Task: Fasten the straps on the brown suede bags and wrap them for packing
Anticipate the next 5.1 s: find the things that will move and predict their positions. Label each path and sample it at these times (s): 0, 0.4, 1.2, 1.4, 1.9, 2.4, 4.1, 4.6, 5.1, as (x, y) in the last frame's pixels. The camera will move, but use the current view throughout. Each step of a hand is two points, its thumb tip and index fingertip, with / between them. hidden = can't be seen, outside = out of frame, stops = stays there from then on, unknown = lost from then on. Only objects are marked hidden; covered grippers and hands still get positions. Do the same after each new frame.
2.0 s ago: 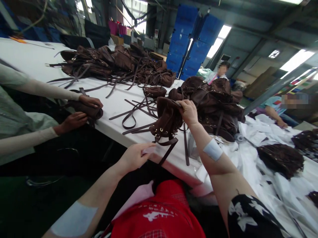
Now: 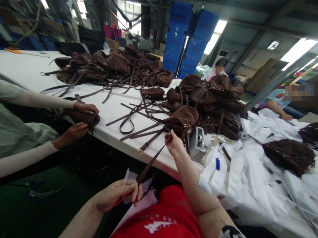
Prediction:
long brown bag strap: (151, 164) (148, 164) (160, 159) (156, 166) (169, 156) (163, 163) (169, 161) (168, 158) (166, 164)
translucent plastic sleeve: (131, 180) (133, 177) (134, 179) (132, 176) (110, 179) (148, 173) (156, 185) (159, 181) (158, 189)
left hand: (137, 184)/(134, 202) (139, 181)/(136, 198) (141, 185)/(138, 204) (139, 181)/(137, 197) (102, 160)/(115, 164) (153, 173)/(156, 169) (160, 175)/(161, 195) (162, 172)/(159, 186) (163, 178)/(160, 193)
right hand: (170, 127)/(166, 135) (151, 150)/(148, 155) (150, 162)/(148, 170) (156, 154)/(156, 158) (155, 160)/(152, 167) (147, 184)/(150, 192) (160, 171)/(150, 172) (166, 160)/(155, 163) (168, 158)/(162, 159)

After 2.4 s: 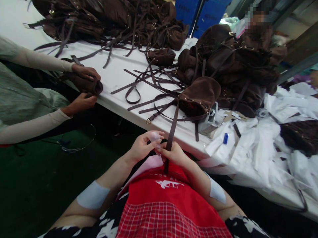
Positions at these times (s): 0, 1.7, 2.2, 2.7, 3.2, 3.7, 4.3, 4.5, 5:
long brown bag strap: (172, 132) (179, 131) (178, 128) (175, 133) (172, 135) (167, 131) (174, 137) (170, 136) (173, 137)
translucent plastic sleeve: (157, 140) (165, 151) (168, 148) (167, 154) (165, 152) (162, 144) (168, 151) (167, 150) (168, 149)
left hand: (162, 141)/(164, 137) (169, 142)/(169, 159) (171, 140)/(167, 152) (171, 146)/(168, 157) (168, 141)/(168, 151) (164, 139)/(165, 152) (169, 146)/(170, 157) (168, 142)/(169, 152) (170, 145)/(172, 155)
right hand: (156, 149)/(158, 155) (170, 139)/(159, 139) (175, 129)/(163, 132) (178, 128)/(171, 129) (176, 130)/(168, 130) (167, 135)/(162, 134) (175, 127)/(169, 128) (171, 130)/(166, 132) (173, 130)/(168, 133)

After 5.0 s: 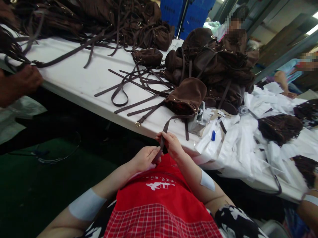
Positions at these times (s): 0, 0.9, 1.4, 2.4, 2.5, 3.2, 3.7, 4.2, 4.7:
long brown bag strap: (163, 139) (173, 134) (174, 135) (172, 144) (172, 143) (174, 136) (177, 136) stops
translucent plastic sleeve: (159, 151) (169, 138) (164, 143) (167, 150) (168, 148) (166, 145) (171, 144) (170, 141) (172, 139)
left hand: (161, 147)/(163, 157) (176, 129)/(174, 140) (162, 134)/(159, 125) (163, 156)/(163, 167) (164, 153)/(163, 165) (167, 147)/(165, 157) (166, 147)/(162, 158) (167, 143)/(162, 153) (161, 146)/(158, 157)
right hand: (162, 131)/(158, 134) (175, 132)/(167, 130) (166, 139)/(163, 138) (173, 138)/(164, 142) (171, 139)/(163, 141) (170, 136)/(160, 138) (178, 130)/(167, 137) (180, 128)/(171, 134) (191, 117)/(185, 122)

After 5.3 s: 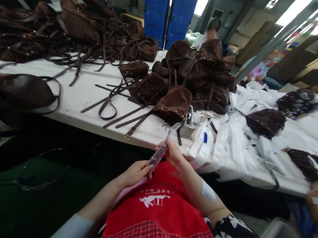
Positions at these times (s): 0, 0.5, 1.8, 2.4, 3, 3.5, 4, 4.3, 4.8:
long brown bag strap: (163, 149) (164, 148) (161, 140) (157, 136) (142, 141) (125, 184) (128, 169) (133, 163) (140, 153)
translucent plastic sleeve: (160, 154) (162, 151) (161, 140) (152, 137) (133, 154) (116, 192) (127, 163) (133, 158) (137, 151)
left hand: (154, 166)/(152, 174) (151, 166)/(149, 175) (149, 152)/(154, 157) (104, 176)/(105, 177) (95, 167)/(107, 181) (103, 165)/(109, 164) (126, 168)/(127, 171) (132, 165)/(133, 169) (135, 156)/(136, 155)
right hand: (166, 137)/(159, 146) (173, 131)/(171, 133) (141, 173)/(142, 173) (172, 134)/(166, 125) (122, 166)/(108, 168) (126, 185)/(121, 191) (138, 153)/(138, 151) (143, 150)/(141, 155) (139, 149)/(139, 156)

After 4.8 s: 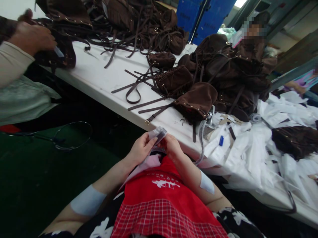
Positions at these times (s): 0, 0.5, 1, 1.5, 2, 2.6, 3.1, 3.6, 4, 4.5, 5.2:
long brown bag strap: (160, 138) (156, 140) (161, 138) (161, 137) (162, 140) (163, 139) (161, 139) (164, 135) (165, 136) (168, 135) (167, 129)
translucent plastic sleeve: (158, 135) (154, 139) (159, 136) (161, 135) (159, 138) (163, 137) (162, 138) (164, 134) (166, 136) (167, 134) (168, 128)
left hand: (158, 138)/(157, 138) (158, 140)/(157, 143) (161, 141)/(158, 140) (159, 141)/(156, 133) (163, 142)/(160, 142) (163, 139)/(162, 133) (162, 140)/(159, 138) (163, 137)/(160, 136) (168, 139)/(163, 136) (167, 137)/(164, 137) (166, 129)/(163, 131)
right hand: (160, 133)/(159, 140) (157, 138)/(157, 149) (164, 136)/(163, 141) (165, 132)/(166, 141) (155, 141)/(158, 150) (162, 138)/(161, 143) (162, 142)/(161, 139) unknown

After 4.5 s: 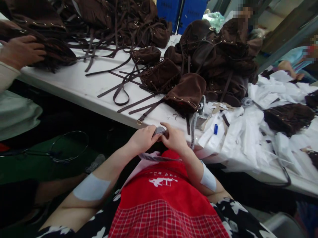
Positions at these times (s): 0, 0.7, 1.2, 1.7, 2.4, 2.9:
long brown bag strap: (160, 132) (158, 126) (121, 116) (153, 144) (157, 133) (158, 131)
translucent plastic sleeve: (160, 131) (158, 125) (121, 115) (153, 143) (157, 133) (157, 129)
left hand: (159, 134)/(156, 135) (156, 127)/(154, 129) (121, 112)/(127, 121) (154, 144)/(152, 146) (156, 134)/(155, 137) (160, 132)/(155, 131)
right hand: (160, 136)/(158, 132) (160, 131)/(158, 132) (157, 157)/(154, 149) (157, 148)/(154, 143) (157, 138)/(156, 135) (160, 130)/(160, 135)

